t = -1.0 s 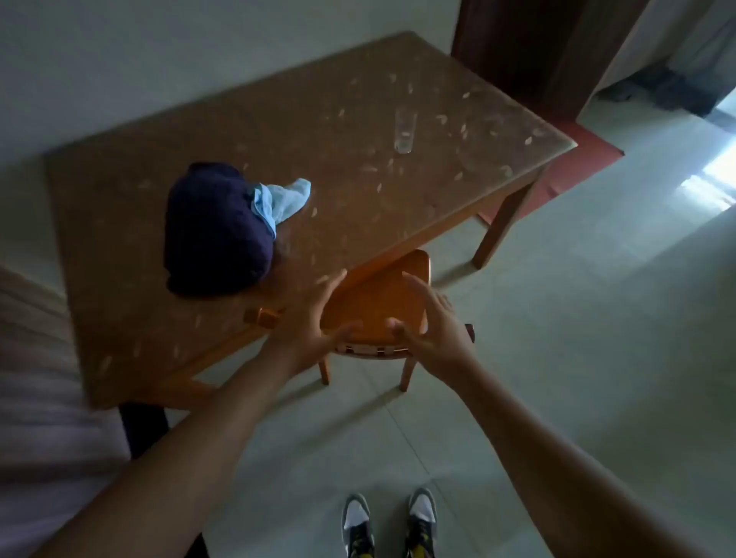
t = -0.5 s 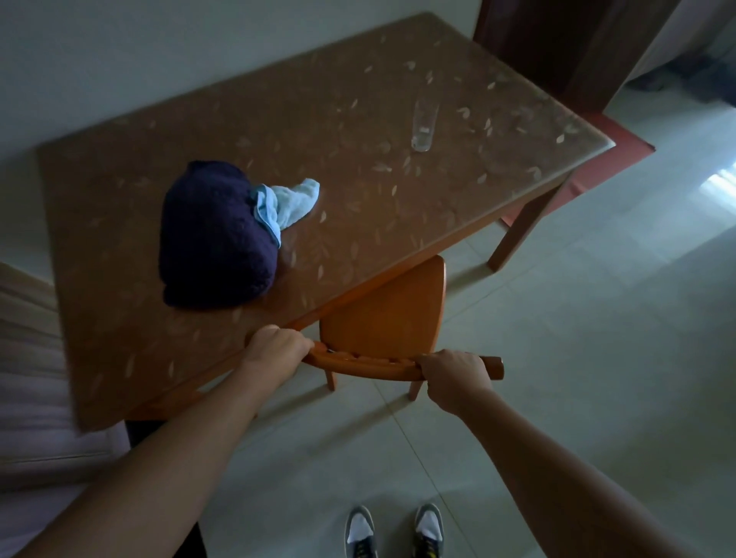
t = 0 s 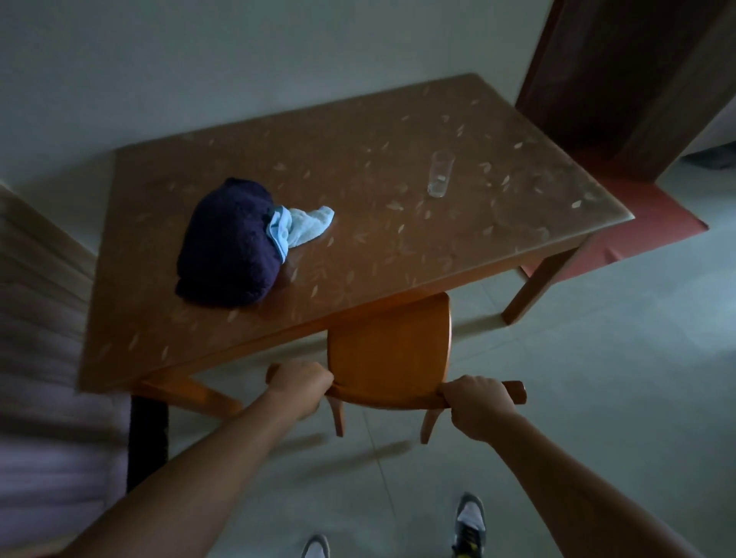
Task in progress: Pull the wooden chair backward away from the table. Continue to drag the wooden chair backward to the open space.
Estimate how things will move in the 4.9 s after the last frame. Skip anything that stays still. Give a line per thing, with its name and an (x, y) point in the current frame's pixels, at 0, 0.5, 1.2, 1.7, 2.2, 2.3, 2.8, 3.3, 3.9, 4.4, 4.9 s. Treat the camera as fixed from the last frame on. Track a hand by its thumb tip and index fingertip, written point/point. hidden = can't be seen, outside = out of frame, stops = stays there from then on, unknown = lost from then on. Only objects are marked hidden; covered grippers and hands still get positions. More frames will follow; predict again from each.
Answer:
wooden chair: (389, 374) (456, 397) (476, 399) (510, 398) (617, 506) (649, 548) outside outside outside outside hidden
left hand: (306, 387)/(320, 386) (394, 441)/(399, 436) (423, 430)/(429, 433) (427, 369)/(432, 367) (499, 458)/(507, 451) (519, 492)/(526, 484) outside outside outside outside unknown
right hand: (449, 403)/(445, 403) (535, 405)/(523, 411) (550, 394)/(544, 396) (554, 323)/(558, 322) (643, 382)/(647, 378) (675, 412)/(680, 408) outside outside outside outside unknown

